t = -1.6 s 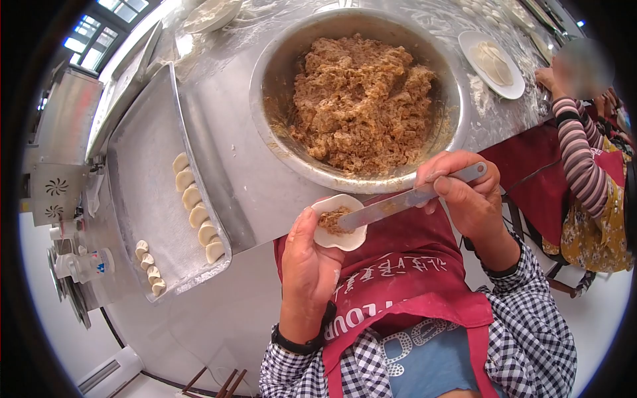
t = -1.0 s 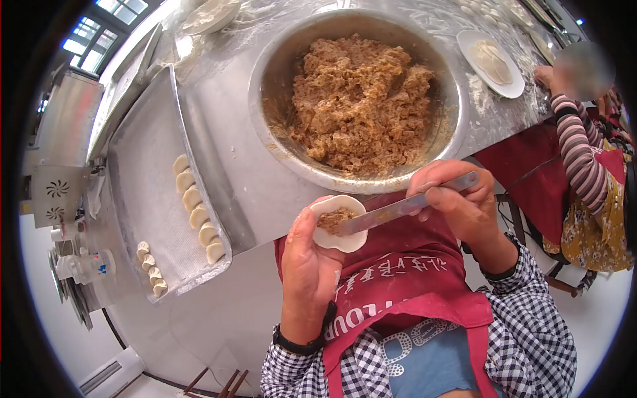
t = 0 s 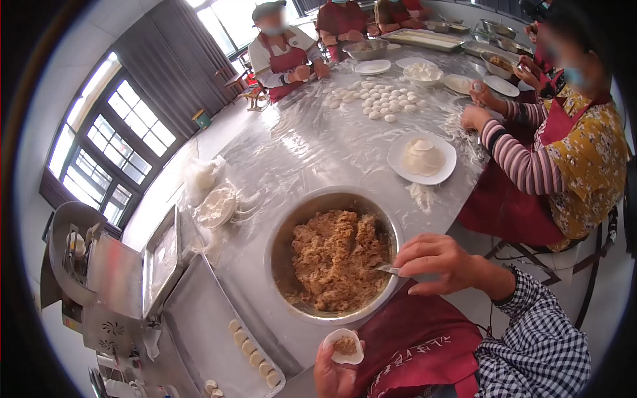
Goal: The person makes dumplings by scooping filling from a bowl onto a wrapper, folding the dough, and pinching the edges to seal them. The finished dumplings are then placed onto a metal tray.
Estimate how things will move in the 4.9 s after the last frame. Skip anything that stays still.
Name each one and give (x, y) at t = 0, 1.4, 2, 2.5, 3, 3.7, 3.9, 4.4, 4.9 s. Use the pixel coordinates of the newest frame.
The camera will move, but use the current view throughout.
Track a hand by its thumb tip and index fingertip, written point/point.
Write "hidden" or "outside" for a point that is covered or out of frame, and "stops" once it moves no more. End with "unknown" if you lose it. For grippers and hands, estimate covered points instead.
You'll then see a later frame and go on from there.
dumpling wrapper with meat filling: (343, 346) (352, 334) (338, 334) (341, 337) (339, 336) (340, 338) (343, 340) (345, 343) (342, 336)
left hand: (326, 345)/(332, 333) (374, 333)/(352, 308) (353, 336)/(332, 320) (357, 332)/(337, 318) (352, 333)/(332, 318) (352, 333)/(333, 317) (356, 336)/(338, 320) (358, 339)/(337, 320) (352, 333)/(336, 319)
right hand: (412, 290)/(406, 274) (360, 325)/(361, 318) (356, 334)/(351, 318) (354, 329)/(356, 321) (349, 335)/(343, 315) (347, 331)/(349, 321) (350, 329)/(352, 320) (353, 340)/(352, 329) (351, 332)/(354, 324)

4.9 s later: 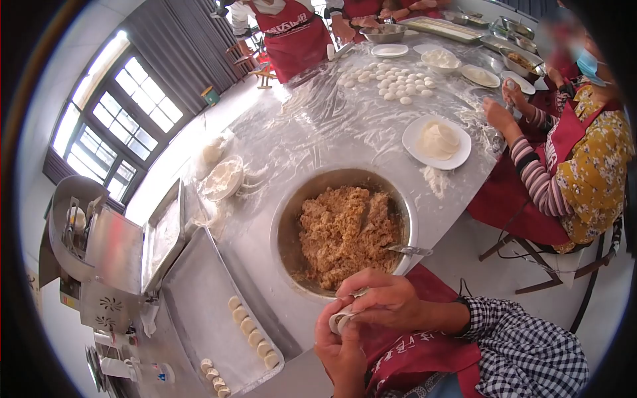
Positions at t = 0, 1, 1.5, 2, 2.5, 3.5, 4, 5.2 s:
dumpling wrapper with meat filling: (342, 320) (349, 312) (353, 316) (351, 316) (352, 318) (352, 317) (354, 311) (352, 316)
left hand: (353, 318)/(338, 302) (355, 314)/(345, 295) (363, 313)/(346, 294) (362, 316)/(346, 293) (361, 317)/(346, 294) (360, 316)/(348, 296) (355, 312)/(347, 293) (355, 314)/(343, 295)

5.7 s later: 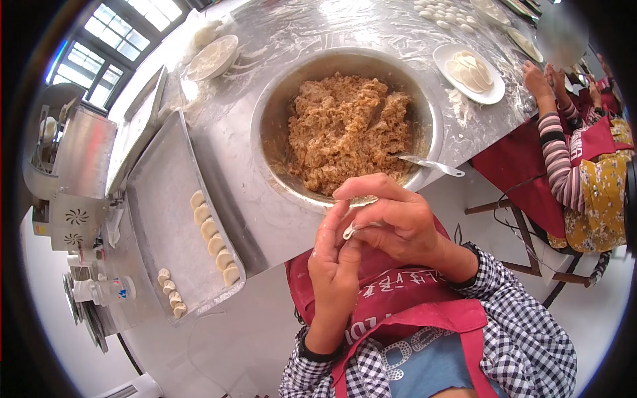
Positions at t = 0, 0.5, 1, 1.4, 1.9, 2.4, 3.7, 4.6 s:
dumpling wrapper with meat filling: (351, 232) (351, 242) (361, 238) (360, 236) (369, 234) (378, 238) (366, 239) (367, 240)
left hand: (353, 235)/(334, 200) (336, 238)/(352, 211) (342, 235)/(357, 213) (339, 233)/(359, 213) (332, 234)/(360, 215) (337, 238)/(366, 222) (339, 236)/(359, 219) (349, 236)/(360, 214)
right hand: (359, 233)/(359, 223) (356, 245)/(352, 234) (359, 245)/(357, 232) (358, 239)/(361, 230) (357, 240)/(359, 229) (365, 256)/(366, 243) (378, 247)/(371, 240) (375, 253)/(377, 244)

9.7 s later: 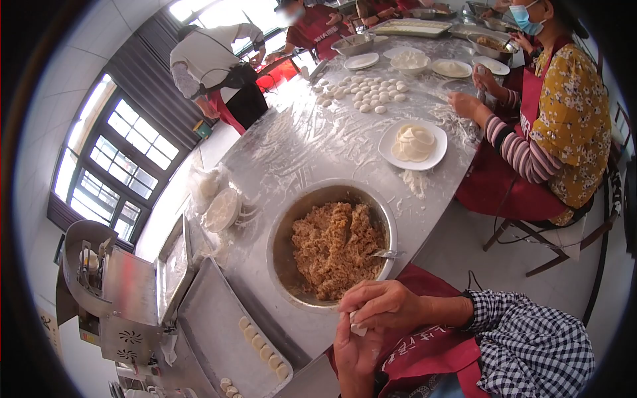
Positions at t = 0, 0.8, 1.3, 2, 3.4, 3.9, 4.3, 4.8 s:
dumpling wrapper with meat filling: (357, 323) (361, 324) (363, 323) (365, 322) (370, 323) (375, 322) stops
left hand: (340, 317)/(349, 304) (335, 319)/(350, 304) (337, 320)/(356, 303) (343, 316)/(364, 299) (351, 317)/(377, 299) (352, 316)/(380, 300) (348, 317)/(384, 304) (352, 319)/(384, 306)
right hand: (361, 326)/(358, 322) (364, 331)/(364, 325) (368, 326)/(372, 324) (369, 334)/(365, 325) (375, 326)/(371, 320) stops

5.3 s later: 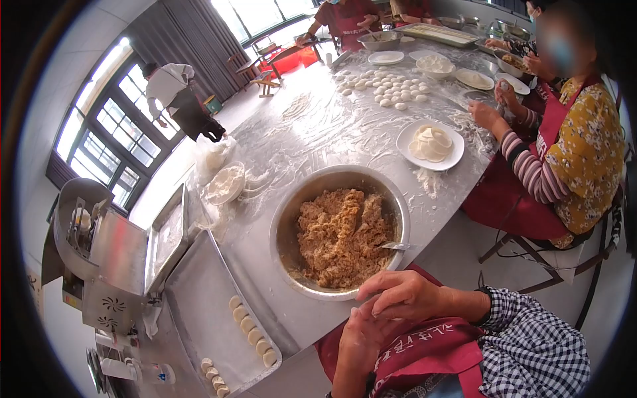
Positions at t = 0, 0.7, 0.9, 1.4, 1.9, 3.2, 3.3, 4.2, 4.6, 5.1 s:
dumpling wrapper with meat filling: (379, 314) (372, 310) (371, 311) (371, 304) (368, 307) (358, 313) (365, 312) (374, 313) (372, 313) (213, 345)
left hand: (352, 307)/(384, 294) (341, 306)/(373, 290) (340, 307)/(370, 289) (334, 304)/(360, 288) (332, 302)/(359, 285) (337, 305)/(356, 284) (337, 305)/(359, 286) (347, 300)/(383, 286) (350, 302)/(378, 286) (211, 345)/(207, 332)
right hand: (379, 317)/(380, 312) (376, 315)/(376, 311) (375, 316)/(376, 310) (370, 310)/(359, 294) (361, 315)/(355, 303) (363, 318)/(355, 303) (362, 319)/(357, 304) (378, 325)/(378, 315) (377, 331)/(371, 324) (386, 317)/(382, 308)

